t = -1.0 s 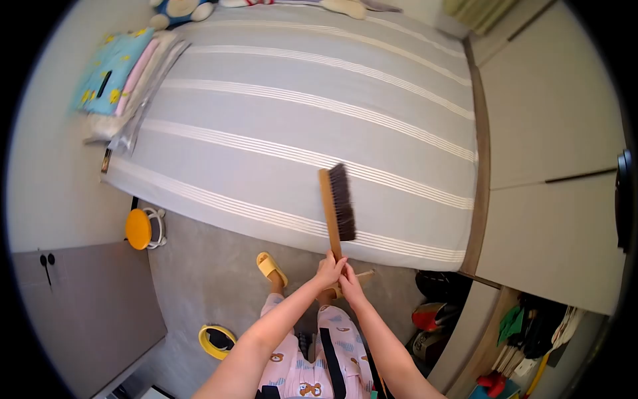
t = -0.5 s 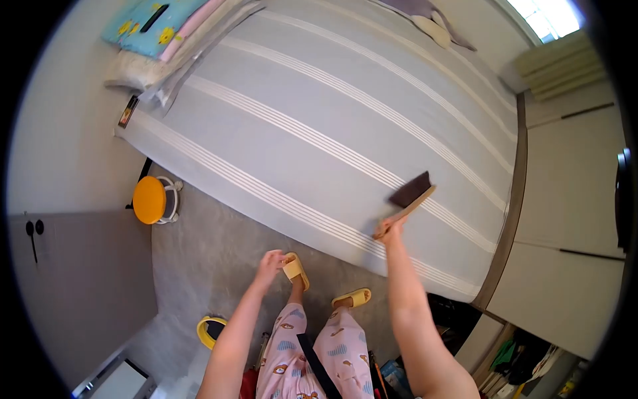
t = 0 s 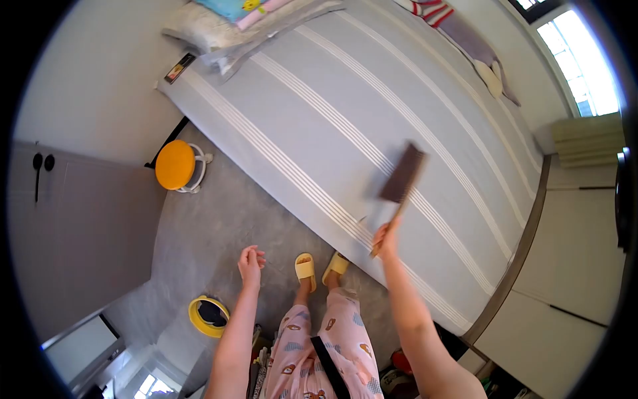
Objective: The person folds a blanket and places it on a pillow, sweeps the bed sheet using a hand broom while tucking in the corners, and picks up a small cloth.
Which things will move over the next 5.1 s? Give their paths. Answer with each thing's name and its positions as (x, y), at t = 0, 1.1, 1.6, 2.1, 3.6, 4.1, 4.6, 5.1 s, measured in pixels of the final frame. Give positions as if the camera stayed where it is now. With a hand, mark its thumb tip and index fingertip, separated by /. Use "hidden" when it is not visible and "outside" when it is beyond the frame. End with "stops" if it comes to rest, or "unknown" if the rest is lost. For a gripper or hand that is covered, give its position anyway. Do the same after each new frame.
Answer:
wooden hand broom with dark bristles: (403, 186) (228, 211) (268, 110) (275, 77) (327, 76) (168, 151) (236, 142) (359, 203)
left hand: (252, 249)/(257, 247) (238, 245)/(242, 241) (193, 222)/(198, 220) (166, 204)/(170, 202) (193, 149)/(197, 149) (157, 159)/(161, 157) (174, 144)/(178, 144) (197, 146)/(202, 145)
right hand: (396, 218)/(383, 232) (260, 203)/(282, 216) (274, 137)/(269, 155) (275, 104)/(266, 122) (315, 105)/(303, 121) (190, 148)/(205, 156) (248, 172)/(253, 189) (327, 213)/(307, 221)

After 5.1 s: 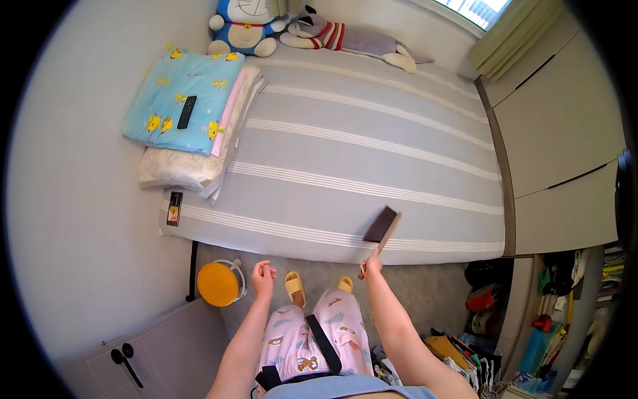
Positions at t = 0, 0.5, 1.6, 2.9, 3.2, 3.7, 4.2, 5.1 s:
wooden hand broom with dark bristles: (385, 230) (390, 248) (506, 254) (537, 270) (536, 292) stops
small green cloth: (545, 279) (545, 279) (545, 279) (537, 283) (531, 317) (544, 312) (544, 300) (534, 269)
left hand: (267, 266)/(269, 263) (381, 275)/(376, 274) (500, 270)/(496, 271) (536, 272)/(536, 267) (537, 286)/(537, 282) (542, 281)/(542, 278) (545, 292)/(541, 298) (529, 270)/(529, 265)
right hand: (371, 249)/(362, 262) (392, 291)/(396, 288) (505, 294)/(504, 293) (535, 293)/(536, 294) (530, 325)/(527, 326) (548, 316)/(545, 314) (552, 304)/(550, 301) (544, 277)/(546, 268)

